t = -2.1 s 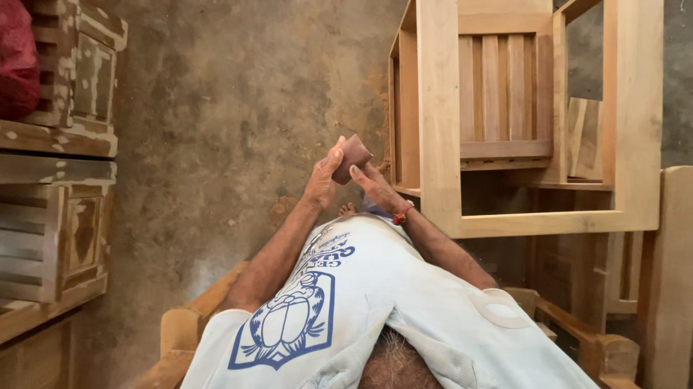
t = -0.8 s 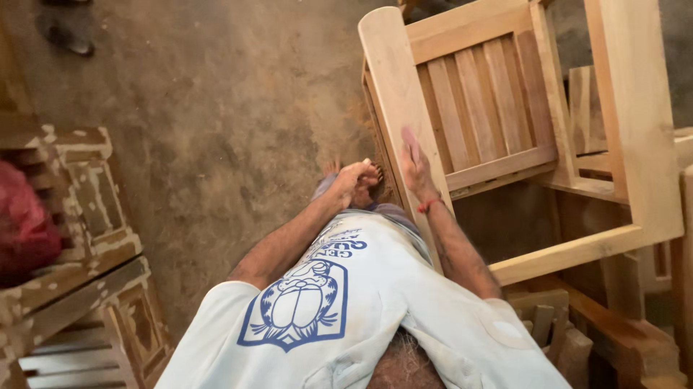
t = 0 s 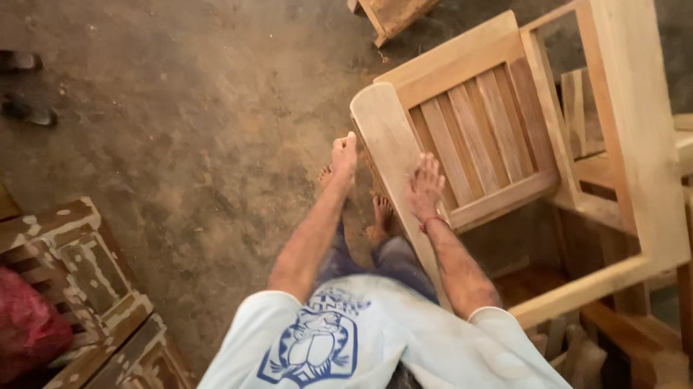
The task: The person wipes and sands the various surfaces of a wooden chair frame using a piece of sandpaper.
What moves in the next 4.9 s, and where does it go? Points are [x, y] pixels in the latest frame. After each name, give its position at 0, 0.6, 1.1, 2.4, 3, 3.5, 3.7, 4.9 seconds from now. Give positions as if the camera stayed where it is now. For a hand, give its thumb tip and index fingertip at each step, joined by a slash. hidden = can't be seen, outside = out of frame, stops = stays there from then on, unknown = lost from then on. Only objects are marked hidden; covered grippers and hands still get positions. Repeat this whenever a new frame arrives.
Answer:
reddish-brown folded sandpaper: [420, 171] [383, 95] [387, 100] [406, 126] [419, 149] [403, 118] [428, 181] [426, 168]
left hand: [350, 134]/[354, 142] [355, 119]/[357, 128] stops
right hand: [407, 177]/[422, 154] [378, 108]/[385, 79] [383, 118]/[386, 89] [402, 138]/[404, 111] [413, 150]/[412, 131] [400, 129]/[403, 106] [417, 189]/[419, 162] [425, 181]/[426, 160]

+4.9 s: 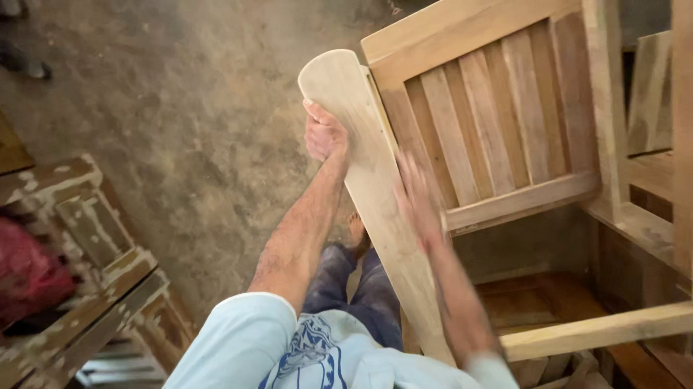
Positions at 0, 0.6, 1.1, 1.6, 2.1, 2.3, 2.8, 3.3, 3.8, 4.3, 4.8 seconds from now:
reddish-brown folded sandpaper: [402, 173] [424, 244] [402, 187] [414, 257] [420, 255] [402, 198] [439, 306] [426, 242] [428, 248] [439, 285] [447, 314]
left hand: [310, 103]/[319, 111] [331, 118]/[339, 118] [359, 180]/[364, 187] [358, 182]/[362, 190] [356, 183]/[362, 193] [357, 183]/[362, 194] [353, 184]/[358, 194] [353, 180]/[353, 186] [351, 175]/[347, 179] stops
right hand: [399, 189]/[404, 161] [417, 256]/[428, 232] [395, 201]/[405, 178] [407, 260]/[411, 241] [416, 259]/[415, 236] [399, 212]/[403, 188] [427, 307]/[436, 284] [423, 260]/[428, 236] [425, 268]/[432, 247] [431, 297]/[432, 281] [437, 320]/[441, 299]

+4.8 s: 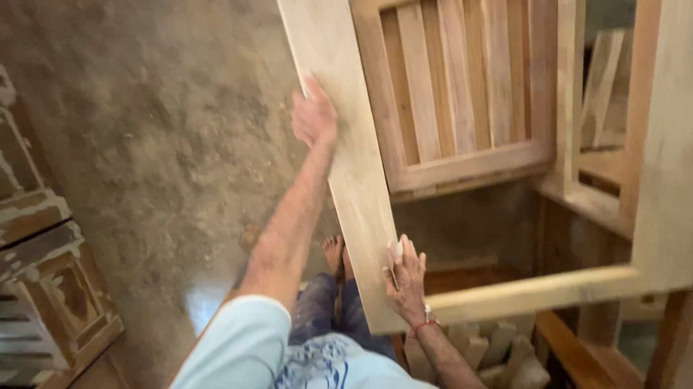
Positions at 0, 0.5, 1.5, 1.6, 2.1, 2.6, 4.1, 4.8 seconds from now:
reddish-brown folded sandpaper: [395, 256] outside [348, 19] [361, 90] [407, 314] [383, 342] [414, 375] [430, 376]
left hand: [310, 76]/[307, 98] [313, 84]/[316, 110] [319, 87]/[322, 107] [324, 88]/[326, 103] [237, 263]/[234, 268] [272, 296]/[267, 288] [394, 377]/[403, 347] outside/[423, 350]
right hand: [383, 265]/[390, 237] [335, 4]/outside [337, 44]/[343, 8] [354, 112]/[360, 80] [398, 326]/[405, 304] [381, 345]/[381, 325] [440, 371]/[413, 361] [455, 384]/[426, 362]

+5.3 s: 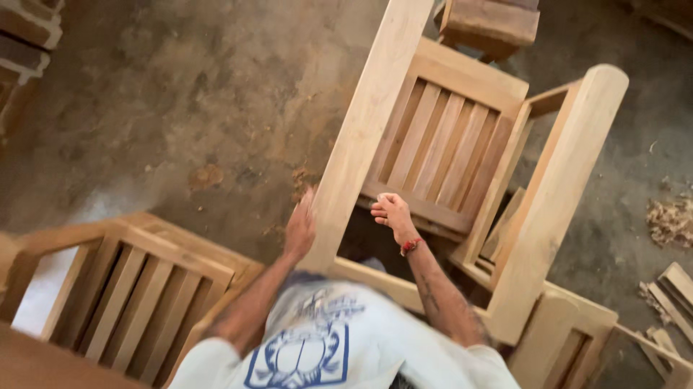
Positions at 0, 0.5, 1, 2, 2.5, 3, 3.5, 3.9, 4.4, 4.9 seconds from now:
reddish-brown folded sandpaper: [313, 202] hidden hidden [377, 75] [376, 37] [375, 47] [333, 51] stops
left hand: [313, 214]/[309, 193] [334, 206]/[324, 182] [370, 105]/[363, 81] [398, 48]/[395, 19] [406, 39]/[400, 29] [407, 20]/outside [391, 102]/[404, 82] [415, 71]/[426, 50] [433, 24]/[440, 10] outside
right hand: [382, 196]/[380, 198] [386, 125]/[384, 131] [386, 120]/[382, 129] [383, 118]/[380, 124] [384, 114]/[384, 115] [383, 122]/[383, 124] stops

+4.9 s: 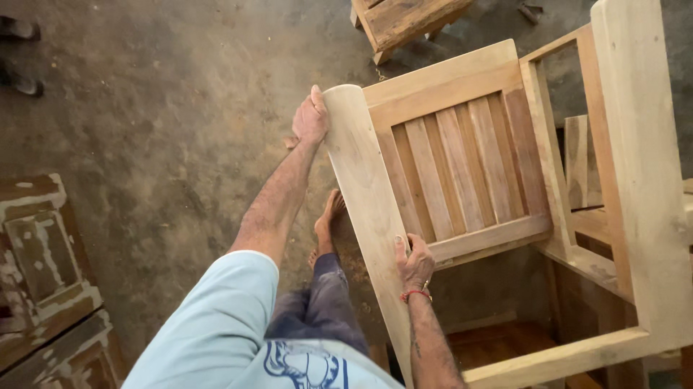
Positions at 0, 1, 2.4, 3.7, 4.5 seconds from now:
reddish-brown folded sandpaper: [291, 143] [291, 143] [264, 159] [274, 295] [347, 380]
left hand: [315, 88]/[319, 100] [305, 160]/[301, 164] [270, 168]/[267, 160] [251, 289]/[256, 306] [346, 334]/[344, 329]
right hand: [399, 237]/[406, 236] [326, 77]/[335, 66] [331, 77]/[347, 72] [285, 321]/[269, 289] [357, 387]/[360, 369]

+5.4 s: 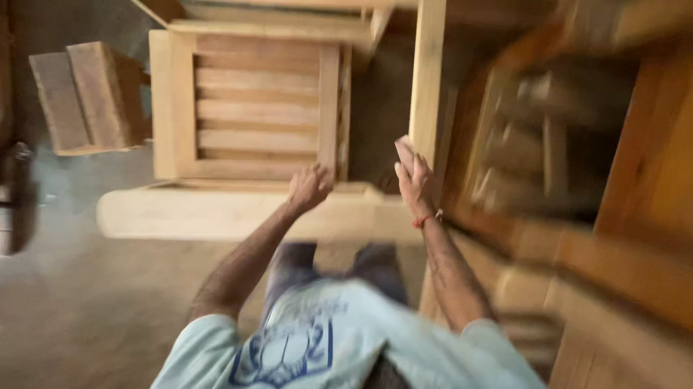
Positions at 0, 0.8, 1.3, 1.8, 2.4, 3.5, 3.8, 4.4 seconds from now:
reddish-brown folded sandpaper: [405, 152] [407, 104] [410, 103] [368, 76] [352, 77] [352, 83] [352, 137] [355, 118]
left hand: [334, 188]/[330, 174] [349, 130]/[354, 121] [347, 142]/[354, 133] [331, 114]/[302, 83] [333, 116]/[305, 88] stops
right hand: [397, 166]/[405, 154] [405, 116]/[404, 98] [406, 118]/[407, 99] [361, 85]/[365, 70] [346, 81]/[353, 71] [345, 86]/[354, 76] [340, 128]/[354, 120] [346, 117]/[357, 108]

